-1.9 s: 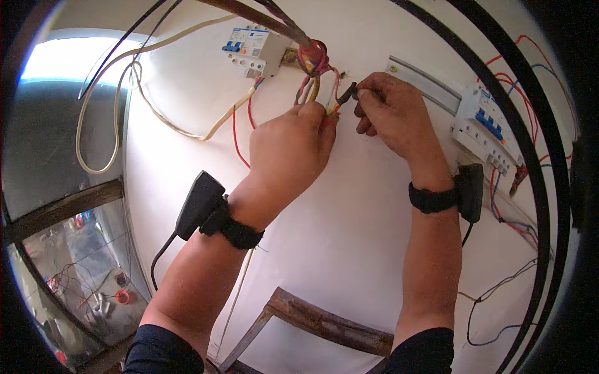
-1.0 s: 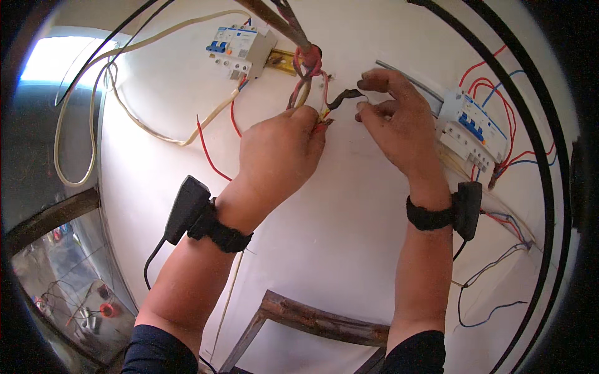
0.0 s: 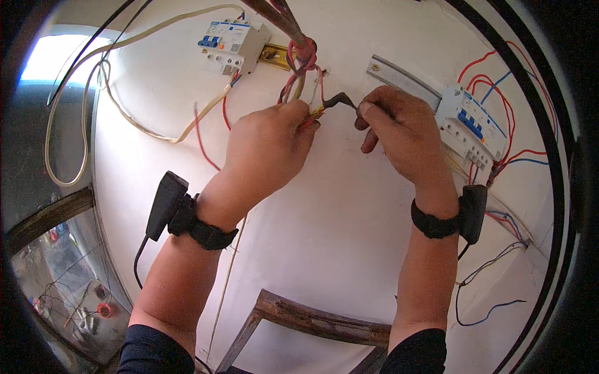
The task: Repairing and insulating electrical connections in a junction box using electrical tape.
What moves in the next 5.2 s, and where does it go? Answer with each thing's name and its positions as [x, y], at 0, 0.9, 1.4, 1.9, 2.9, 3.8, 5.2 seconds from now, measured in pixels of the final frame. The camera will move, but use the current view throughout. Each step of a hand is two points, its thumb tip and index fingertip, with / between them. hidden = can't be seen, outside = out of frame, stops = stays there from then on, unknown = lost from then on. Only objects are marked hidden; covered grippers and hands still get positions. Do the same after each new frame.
black electrical tape strip: [343, 99] [342, 102] [337, 98] [334, 92] [335, 107] [324, 103] [316, 70]
right hand: [363, 103]/[362, 114] [367, 118]/[371, 116] [336, 107]/[338, 114] [337, 79]/[346, 86] [359, 120]/[362, 119] [330, 111]/[324, 96] [323, 75]/[326, 68]

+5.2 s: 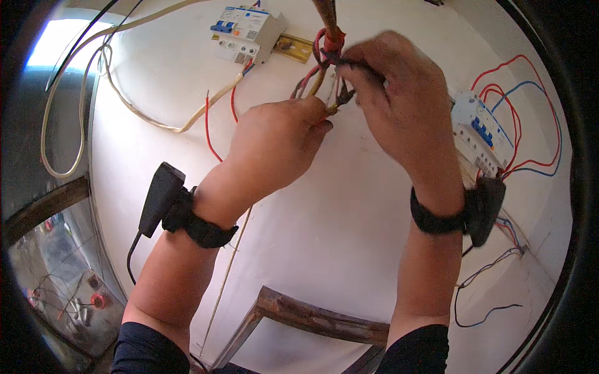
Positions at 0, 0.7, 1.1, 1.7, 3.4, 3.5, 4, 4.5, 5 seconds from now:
bundle of red and yellow wires: [314, 93] [311, 95] [312, 95] [311, 95] [313, 96] [311, 95] [314, 96] [315, 96] [320, 113]
black electrical tape strip: [340, 65] [351, 114] [349, 98] [347, 107] [356, 100] [355, 100] [355, 97] [349, 101] [355, 100]
left hand: [322, 125]/[311, 124] [321, 126]/[310, 125] [319, 126]/[311, 124] [319, 126]/[311, 123] [323, 130]/[312, 126] [321, 129]/[310, 125] [324, 126]/[312, 126] [324, 128]/[316, 125] [265, 101]/[272, 72]
right hand: [347, 72]/[349, 65] [361, 122]/[355, 117] [361, 102]/[345, 101] [350, 119]/[347, 124] [370, 87]/[357, 102] [366, 85]/[355, 99] [356, 101]/[357, 100] [355, 105]/[350, 99] [354, 106]/[350, 104]

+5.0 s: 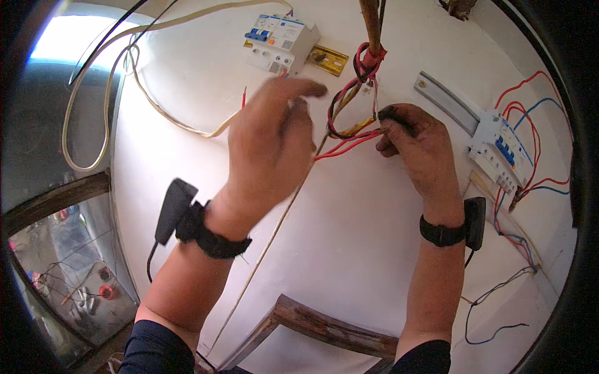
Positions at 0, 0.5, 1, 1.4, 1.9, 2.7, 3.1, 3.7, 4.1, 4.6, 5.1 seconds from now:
bundle of red and yellow wires: [351, 126] [350, 127] [350, 127] [348, 126] [349, 105] [348, 108] [349, 106] [345, 110] [342, 111] [346, 110] [347, 110]
left hand: [300, 112]/[308, 83] [277, 90]/[292, 66] [292, 91]/[311, 69] [285, 79]/[300, 53] [350, 153]/[367, 129] [351, 138]/[350, 132] [351, 138]/[357, 126] [349, 142]/[354, 130] [345, 141]/[349, 130] [349, 141]/[354, 131] [350, 145]/[351, 133]
right hand: [384, 120]/[380, 118] [386, 120]/[380, 117] [385, 119]/[381, 116] [385, 118]/[382, 114] [390, 120]/[383, 119] [392, 129]/[387, 134] [397, 133]/[389, 146] [395, 92]/[391, 94] [389, 130]/[391, 126] [383, 136]/[391, 132] [389, 110]/[405, 116]

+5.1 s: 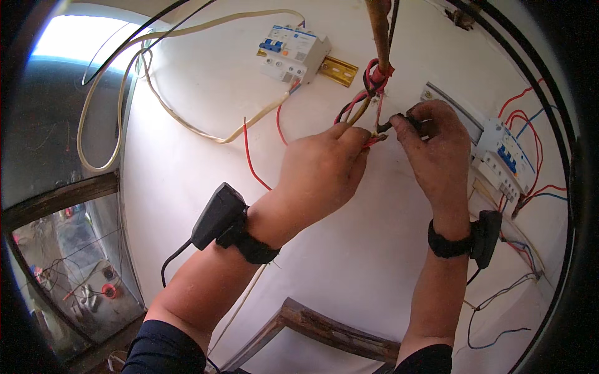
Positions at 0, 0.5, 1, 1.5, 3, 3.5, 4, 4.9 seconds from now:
black electrical tape strip: [395, 122] [393, 123] [392, 127] [392, 127] [392, 126] [389, 124] [384, 131] [388, 119]
right hand: [396, 120]/[411, 126] [402, 123]/[403, 123] [403, 121]/[392, 133] [401, 131]/[403, 138] [408, 134]/[396, 131] [405, 132]/[393, 129] [391, 144]/[387, 112] [397, 104]/[396, 104]

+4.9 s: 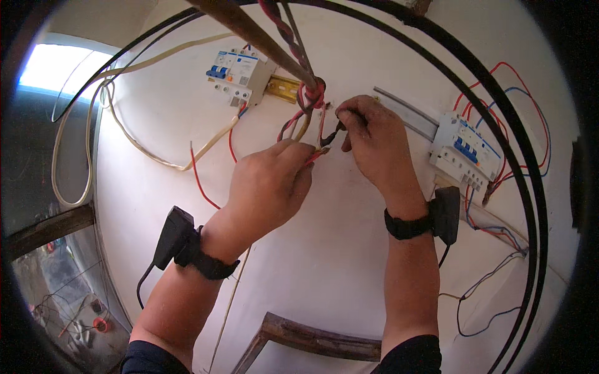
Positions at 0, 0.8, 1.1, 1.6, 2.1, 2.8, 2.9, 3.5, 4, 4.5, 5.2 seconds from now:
black electrical tape strip: [338, 129] [343, 138] [337, 134] [334, 137] [338, 139] [336, 141] [337, 137] [365, 145] [327, 214] [318, 244] [312, 258]
right hand: [345, 113]/[344, 113] [366, 144]/[359, 149] [345, 125]/[342, 130] [339, 146]/[331, 134] [347, 142]/[347, 145] [344, 147]/[337, 159] [354, 133]/[346, 146] [363, 147]/[354, 147] [331, 218]/[314, 199] [313, 229]/[314, 244] [312, 267]/[303, 262]

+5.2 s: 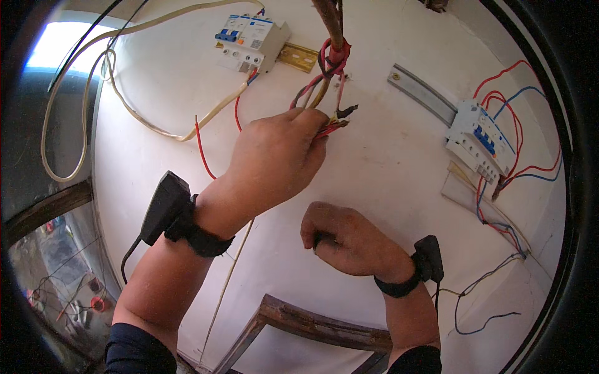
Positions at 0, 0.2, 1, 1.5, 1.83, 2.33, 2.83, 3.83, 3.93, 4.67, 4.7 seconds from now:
black electrical tape strip: [320, 238] [315, 239] [283, 259] [247, 299] hidden hidden hidden hidden hidden hidden hidden
right hand: [319, 249]/[309, 242] [311, 247]/[310, 238] [270, 267]/[271, 260] [271, 248]/[270, 243] [367, 113]/[360, 101] [356, 106]/[349, 110] [363, 109]/[358, 105] [357, 104]/[357, 114] [360, 106]/[361, 115] [369, 114]/[354, 112] [369, 114]/[355, 109]

